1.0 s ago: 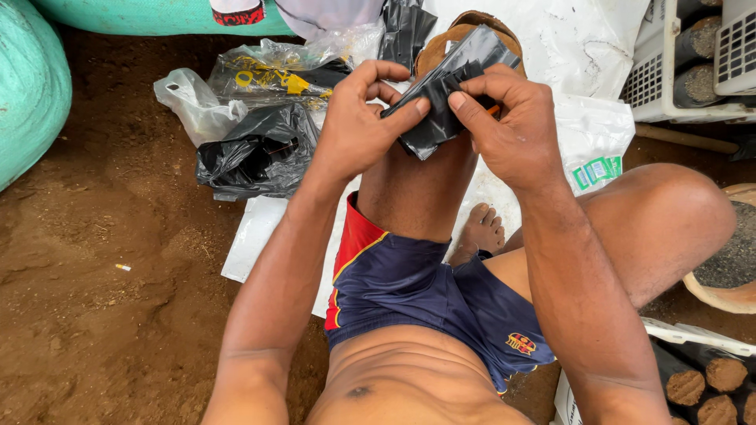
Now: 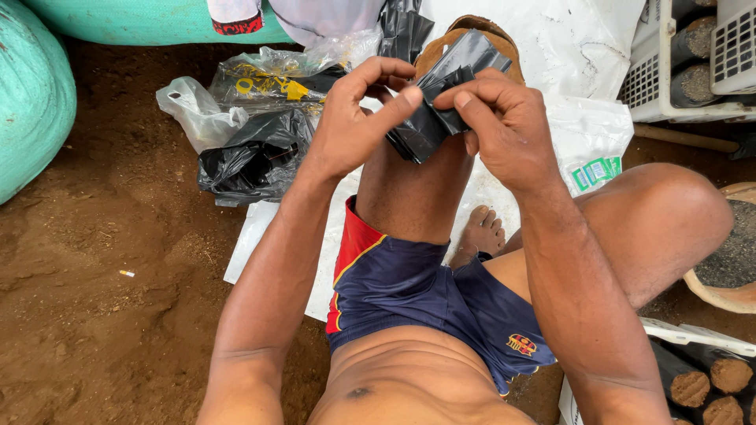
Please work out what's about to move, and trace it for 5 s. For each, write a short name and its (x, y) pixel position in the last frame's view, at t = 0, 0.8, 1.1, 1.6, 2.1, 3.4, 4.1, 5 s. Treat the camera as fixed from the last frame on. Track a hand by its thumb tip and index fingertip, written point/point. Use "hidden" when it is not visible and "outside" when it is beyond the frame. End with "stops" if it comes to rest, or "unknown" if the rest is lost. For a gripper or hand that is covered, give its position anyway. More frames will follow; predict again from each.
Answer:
stack of black plastic seedling bags: (446, 94) (467, 65) (513, 52) (533, 34) (502, 46) (482, 52) (423, 86) (416, 101)
orange lighter: hidden hidden (551, 107) (542, 109) (531, 111) (534, 152) (515, 130) (500, 145)
left hand: (415, 98)/(413, 76) (442, 115)/(436, 43) (474, 117)/(496, 42) (476, 88)/(527, 27) (467, 71)/outside (436, 92)/(393, 27) (427, 114)/(419, 72) (440, 144)/(439, 111)
right hand: (457, 99)/(441, 102) (482, 108)/(487, 78) (514, 100)/(526, 58) (544, 84)/(554, 35) (487, 107)/(508, 69) (529, 106)/(528, 71) (469, 125)/(480, 126) (461, 141)/(470, 150)

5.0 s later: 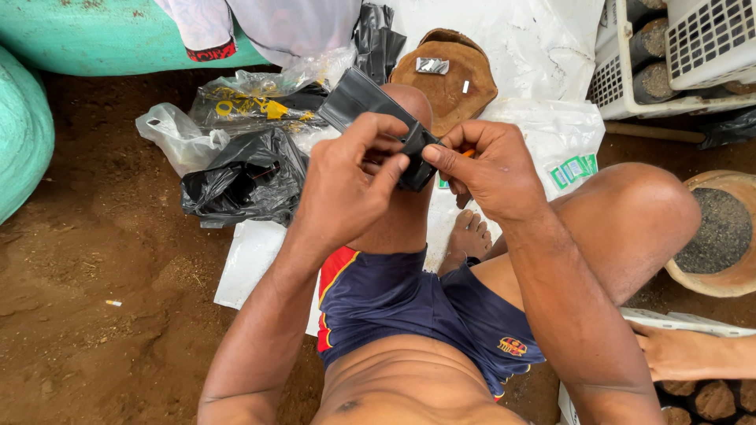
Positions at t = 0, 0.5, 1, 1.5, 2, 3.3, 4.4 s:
left hand: (406, 158)/(401, 127) (407, 154)/(402, 146) (421, 156)/(418, 154) (414, 156)/(418, 146) (408, 154)/(411, 139) (414, 153)/(415, 152) (400, 165)/(402, 142)
right hand: (428, 153)/(439, 161) (425, 164)/(426, 155) (437, 139)/(431, 150) (431, 162)/(434, 157) (428, 168)/(431, 162) (425, 168)/(431, 171) (432, 170)/(435, 173)

